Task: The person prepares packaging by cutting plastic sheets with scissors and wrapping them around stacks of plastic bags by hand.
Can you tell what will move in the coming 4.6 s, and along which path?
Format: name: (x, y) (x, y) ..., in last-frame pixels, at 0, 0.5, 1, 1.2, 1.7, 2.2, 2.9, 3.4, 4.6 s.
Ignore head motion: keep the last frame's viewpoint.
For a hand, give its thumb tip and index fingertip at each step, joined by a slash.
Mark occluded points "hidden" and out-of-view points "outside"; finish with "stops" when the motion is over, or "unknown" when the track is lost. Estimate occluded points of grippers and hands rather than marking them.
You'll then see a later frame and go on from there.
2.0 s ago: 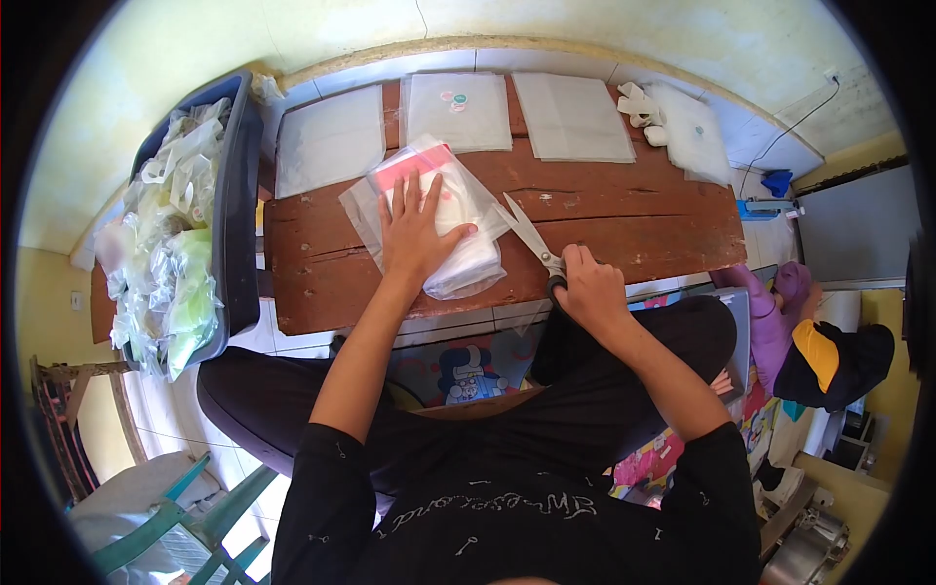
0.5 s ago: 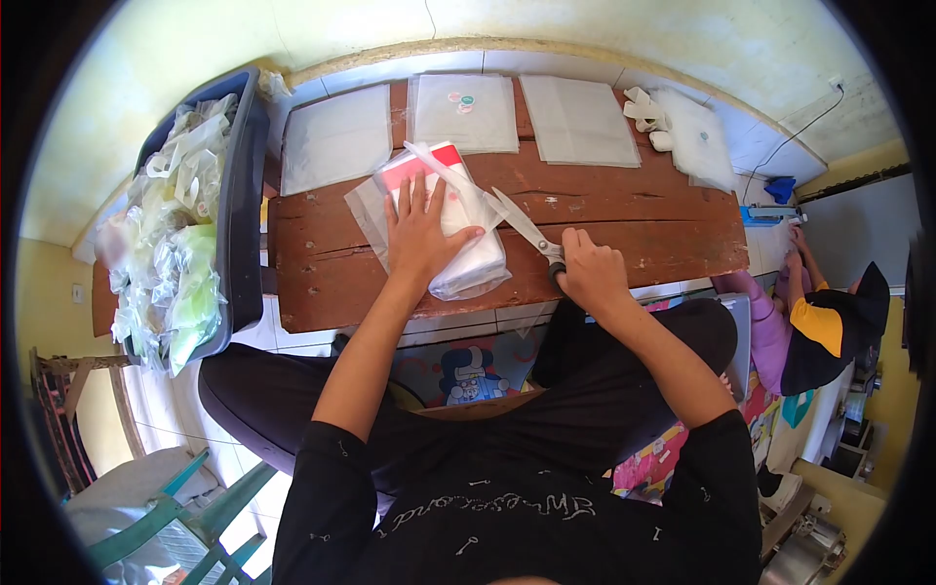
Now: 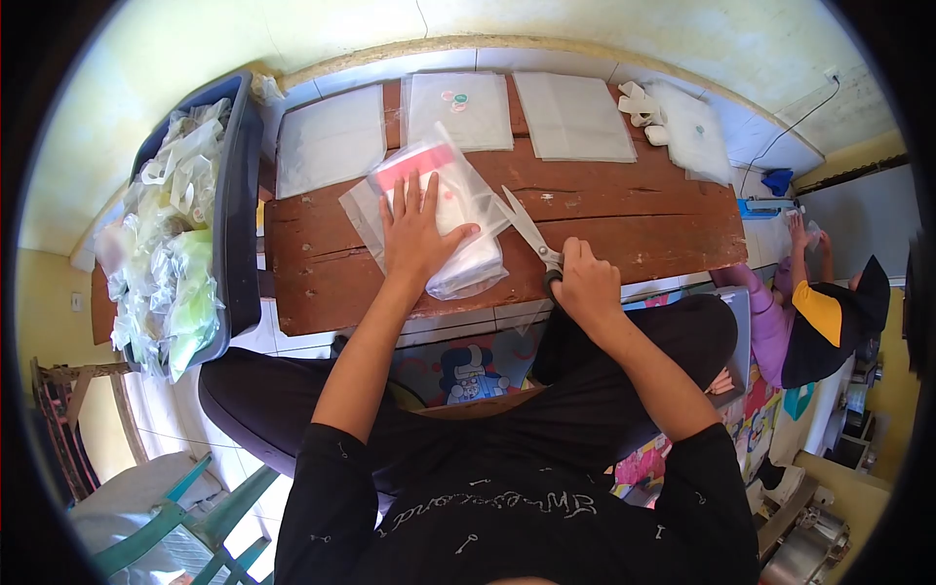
black-handled scissors: (550, 257) (546, 266) (547, 261) (550, 262) (541, 252) (557, 260) (541, 247) (541, 241) (533, 233)
right hand: (560, 274)/(572, 257) (555, 285)/(569, 269) (556, 280)/(571, 265) (561, 280)/(574, 265) (556, 268)/(567, 252) (575, 276)/(583, 262) (557, 266)/(568, 248) (561, 258)/(569, 242) (553, 245)/(559, 233)

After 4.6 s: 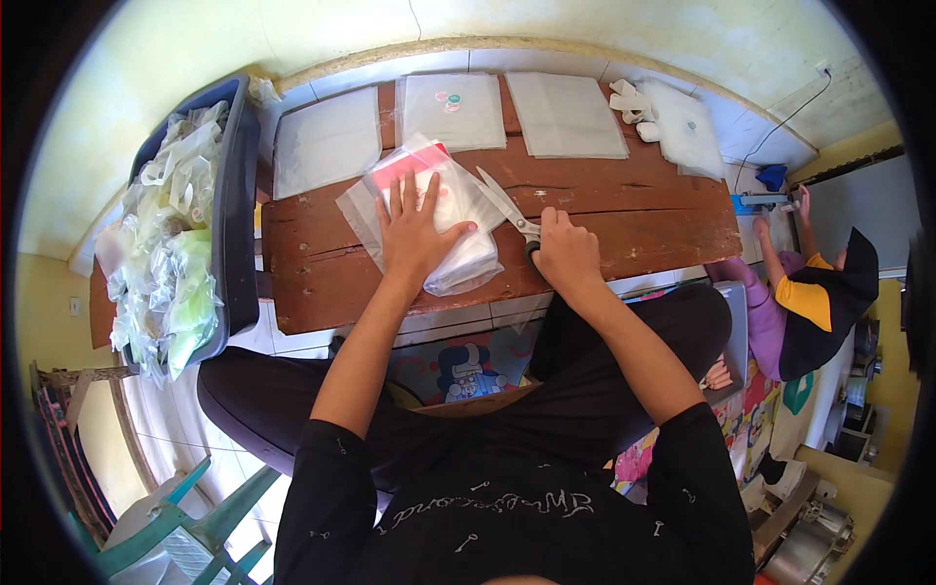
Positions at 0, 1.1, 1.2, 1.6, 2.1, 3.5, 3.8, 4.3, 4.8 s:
black-handled scissors: (526, 228) (510, 197) (508, 194) (500, 184) (492, 171) (535, 194) (526, 180) (532, 192) (532, 192)
right hand: (547, 240)/(552, 228) (531, 205)/(535, 194) (529, 203)/(533, 192) (522, 190)/(525, 180) (512, 176)/(516, 166) (544, 206)/(555, 196) (512, 193)/(524, 180) (486, 203)/(497, 191) (502, 181)/(508, 179)

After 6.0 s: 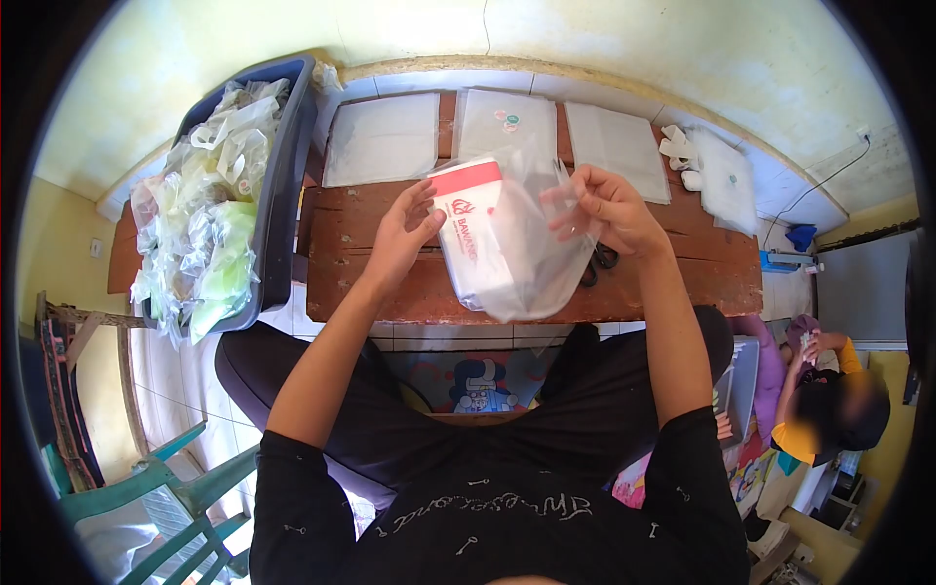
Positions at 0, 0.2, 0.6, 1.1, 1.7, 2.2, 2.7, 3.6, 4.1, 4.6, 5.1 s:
clear plastic sheet: (524, 243) (526, 269) (487, 233) (488, 187) (619, 135) (617, 152) stops
clear plastic sheet: hidden hidden (493, 233) (493, 233) (493, 233) (493, 233) (493, 233) (509, 215) (504, 192) (468, 188) (400, 161)
left hand: (441, 210)/(429, 182) (467, 240)/(466, 207) (439, 211)/(445, 213) (432, 183)/(439, 178) (577, 139)/(566, 121) (578, 146)/(579, 126) (579, 150)/(579, 135) (464, 236)/(449, 202) (445, 208)/(429, 194) (422, 191)/(425, 191) (360, 155)/(361, 146)
right hand: (582, 189)/(582, 195) (574, 212)/(573, 218) (562, 183)/(558, 182) (554, 205)/(549, 193) (660, 159)/(657, 153) (663, 179)/(662, 168) (662, 176)/(663, 169) (531, 220)/(545, 196) (529, 198)/(529, 177) (527, 179)/(532, 151) (454, 158)/(454, 143)

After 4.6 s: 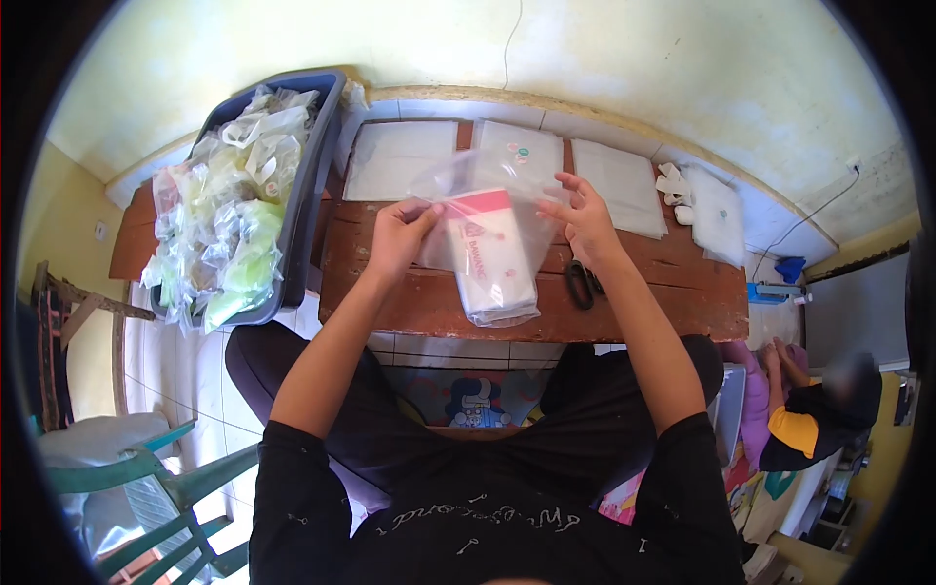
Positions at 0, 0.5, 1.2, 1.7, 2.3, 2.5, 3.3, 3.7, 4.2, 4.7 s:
clear plastic sheet: (483, 212) (420, 182) (401, 163) stops
left hand: (443, 211)/(445, 212) (385, 173)/(386, 165) (354, 169)/(353, 161) (352, 164)/(354, 159) (443, 207)/(441, 202) (486, 280)/(481, 263) (486, 312)/(486, 299) (483, 311)/(481, 299) (481, 304)/(485, 278) (481, 309)/(492, 275)
right hand: (538, 207)/(543, 183) (471, 184)/(471, 170) (446, 166)/(447, 162) (447, 165)/(447, 162) (512, 222)/(512, 217) (534, 275)/(533, 269) (514, 306)/(514, 297) (509, 317)/(508, 311) stops

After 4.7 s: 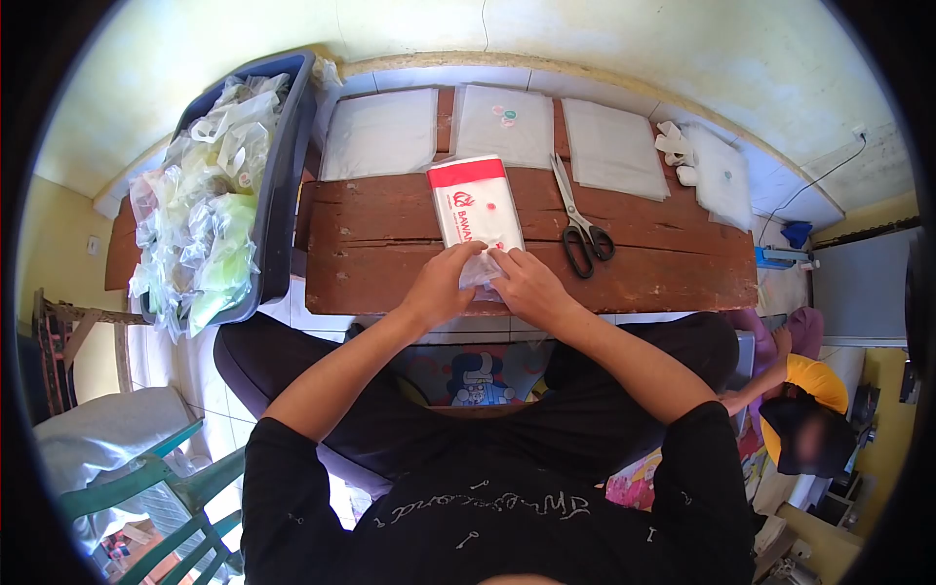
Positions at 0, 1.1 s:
right hand: (500, 289)/(498, 277) (498, 269)/(496, 264)

